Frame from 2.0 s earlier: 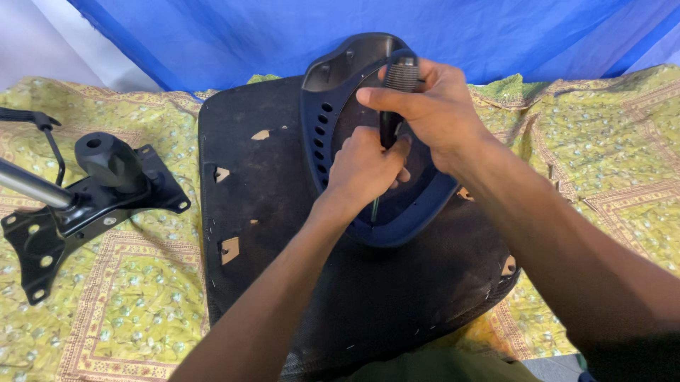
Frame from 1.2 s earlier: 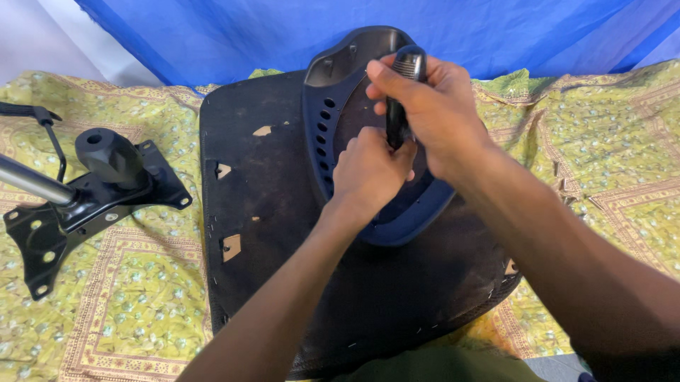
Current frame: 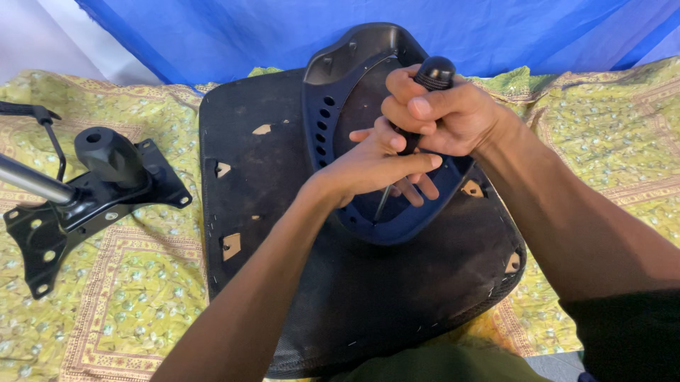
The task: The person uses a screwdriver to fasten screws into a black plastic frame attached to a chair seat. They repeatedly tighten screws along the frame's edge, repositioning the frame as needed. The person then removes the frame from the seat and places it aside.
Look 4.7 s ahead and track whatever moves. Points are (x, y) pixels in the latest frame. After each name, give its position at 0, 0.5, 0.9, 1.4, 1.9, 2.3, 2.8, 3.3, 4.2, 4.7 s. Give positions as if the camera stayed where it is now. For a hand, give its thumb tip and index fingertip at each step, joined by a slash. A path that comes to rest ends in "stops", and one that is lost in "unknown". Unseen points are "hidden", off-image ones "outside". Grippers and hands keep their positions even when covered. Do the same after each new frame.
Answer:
large black-handled screwdriver: (410, 138) (405, 128) (405, 130) (414, 121) (439, 134) (424, 144) (433, 136) (402, 196) (405, 195) (400, 199)
left hand: (434, 160)/(417, 175) (429, 143)/(427, 154) (436, 144)/(430, 149) (393, 195)/(387, 174) (373, 227)/(382, 224) (373, 223)/(378, 219) (363, 164)/(365, 161) (341, 186)/(293, 191) (360, 207)/(285, 186) (360, 206)/(286, 187)
right hand: (415, 106)/(433, 105) (368, 84)/(401, 90) (399, 81)/(410, 88) (401, 58)/(413, 61) (432, 67)/(446, 71) (406, 95)/(419, 95) (384, 135)/(388, 133) (374, 218)/(390, 217) (376, 217)/(385, 218) (378, 218)/(392, 219)

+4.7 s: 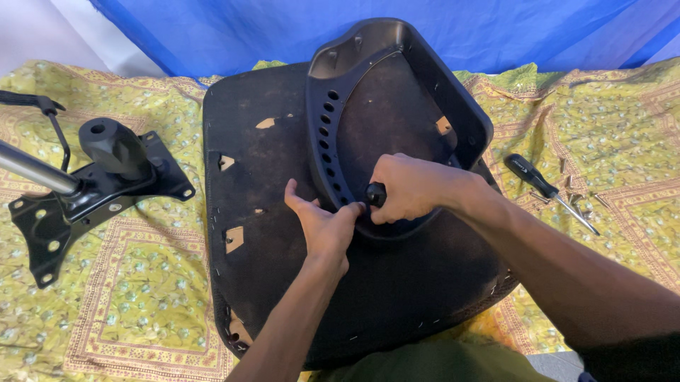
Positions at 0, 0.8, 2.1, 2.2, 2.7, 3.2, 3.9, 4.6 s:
large black-handled screwdriver: (402, 198) (395, 206) (417, 134) (417, 134) (404, 138) (405, 142) (403, 138) (410, 138)
left hand: (361, 205)/(288, 185) (364, 225)/(356, 214) (391, 198)/(405, 178) (391, 199)/(406, 179) (389, 204)/(393, 187) (392, 208)/(388, 194) (436, 141)/(439, 138) (430, 165)/(433, 167)
right hand: (379, 218)/(393, 218) (384, 230)/(382, 218) (424, 82)/(428, 64) (424, 82)/(428, 64) (384, 116)/(400, 107) (411, 142)/(397, 125) (397, 119)/(395, 104) (386, 73)/(410, 97)

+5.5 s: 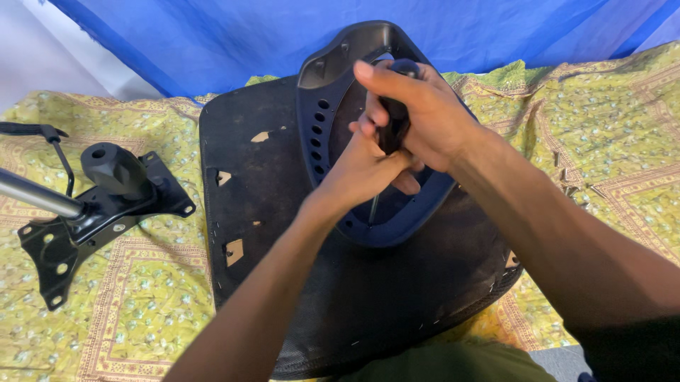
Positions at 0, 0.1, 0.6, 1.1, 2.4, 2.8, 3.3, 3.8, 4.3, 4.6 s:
large black-handled screwdriver: (390, 135) (387, 128) (411, 141) (402, 132) (431, 159) (412, 180) (412, 193) (397, 179) (377, 173) (377, 173)
left hand: (419, 154)/(422, 150) (404, 138)/(399, 159) (416, 160)/(419, 164) (414, 144)/(416, 159) (361, 226)/(368, 224) (363, 227)/(371, 225) (365, 227)/(366, 224) (362, 222)/(374, 225) (364, 225)/(373, 224) (353, 182)/(353, 166)
right hand: (360, 75)/(375, 92) (358, 76)/(370, 73) (371, 64)/(397, 89) (358, 74)/(383, 79) (373, 126)/(385, 117) (376, 143)/(384, 132) (382, 157)/(385, 154) (384, 161)/(403, 130) (383, 177)/(379, 168) (382, 207)/(375, 206)

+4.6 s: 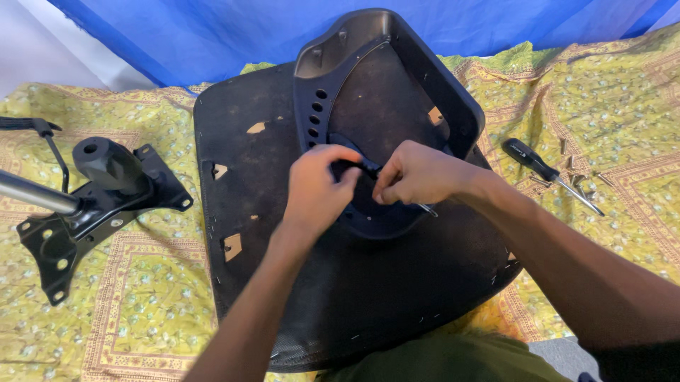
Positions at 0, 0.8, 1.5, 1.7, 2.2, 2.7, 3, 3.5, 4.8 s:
large black-handled screwdriver: (372, 170) (372, 170) (372, 170) (372, 170) (372, 170) (392, 165) stops
small metal screw: (370, 217) (370, 211) (365, 212) (370, 206) (382, 193) (394, 181) (399, 182) hidden (509, 173)
left hand: (355, 174)/(355, 157) (361, 207)/(344, 210) (359, 206)/(331, 211) (366, 212)/(327, 223) (366, 202)/(363, 188) (377, 184)/(381, 179) (369, 177)/(378, 172) (355, 169)/(363, 158) (520, 175)/(513, 159)
right hand: (384, 200)/(377, 198) (373, 212)/(378, 221) (372, 217)/(374, 211) (371, 222)/(379, 210) (387, 205)/(389, 202) (403, 183)/(401, 177) (406, 185)/(402, 176) (363, 197)/(361, 195) (518, 179)/(525, 174)

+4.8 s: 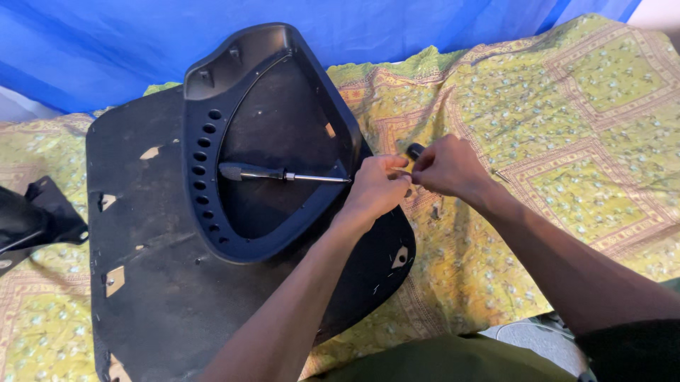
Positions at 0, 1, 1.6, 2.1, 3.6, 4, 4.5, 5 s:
large black-handled screwdriver: (280, 175) (272, 172) (266, 109) (237, 112) (257, 145) (268, 160) (261, 160) (255, 154)
black plastic armrest frame with holes: (266, 143) (266, 143) (234, 152) (208, 172) (178, 168) stops
left hand: (407, 176)/(403, 161) (227, 172)/(226, 157) (290, 262)/(284, 221) (160, 275)/(202, 233) (255, 204)/(263, 198) (259, 214)/(262, 200) (255, 209)/(264, 207) (256, 210)/(263, 192)
right hand: (412, 178)/(420, 173) (279, 184)/(273, 162) (258, 127)/(260, 114) (227, 136)/(232, 120) (231, 177)/(236, 154) (253, 200)/(245, 179) (240, 197)/(235, 181) (210, 138)/(240, 104)

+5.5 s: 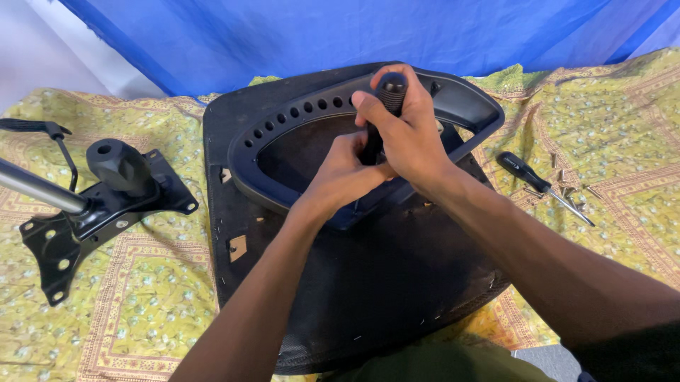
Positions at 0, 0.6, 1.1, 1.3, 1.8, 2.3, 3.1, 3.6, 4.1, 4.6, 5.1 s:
large black-handled screwdriver: (374, 143) (372, 144) (377, 150) (379, 144) (377, 153) (370, 148) (363, 146) (376, 153) (385, 151) (380, 143) (381, 150)
left hand: (397, 167)/(388, 160) (391, 154)/(387, 164) (405, 152)/(400, 149) (392, 149)/(386, 170) (400, 165)/(395, 172) (392, 148)/(384, 172) (381, 148)/(379, 169) (405, 156)/(398, 169) (406, 154)/(399, 172) (405, 141)/(403, 151) (411, 166)/(403, 177)
right hand: (358, 97)/(372, 90) (349, 109)/(363, 97) (363, 89)/(386, 122) (356, 85)/(371, 85) (357, 99)/(389, 127) (353, 120)/(382, 124) (342, 124)/(389, 142) (391, 158)/(370, 149) (363, 131)/(395, 125) (347, 114)/(369, 97) (386, 157)/(377, 140)

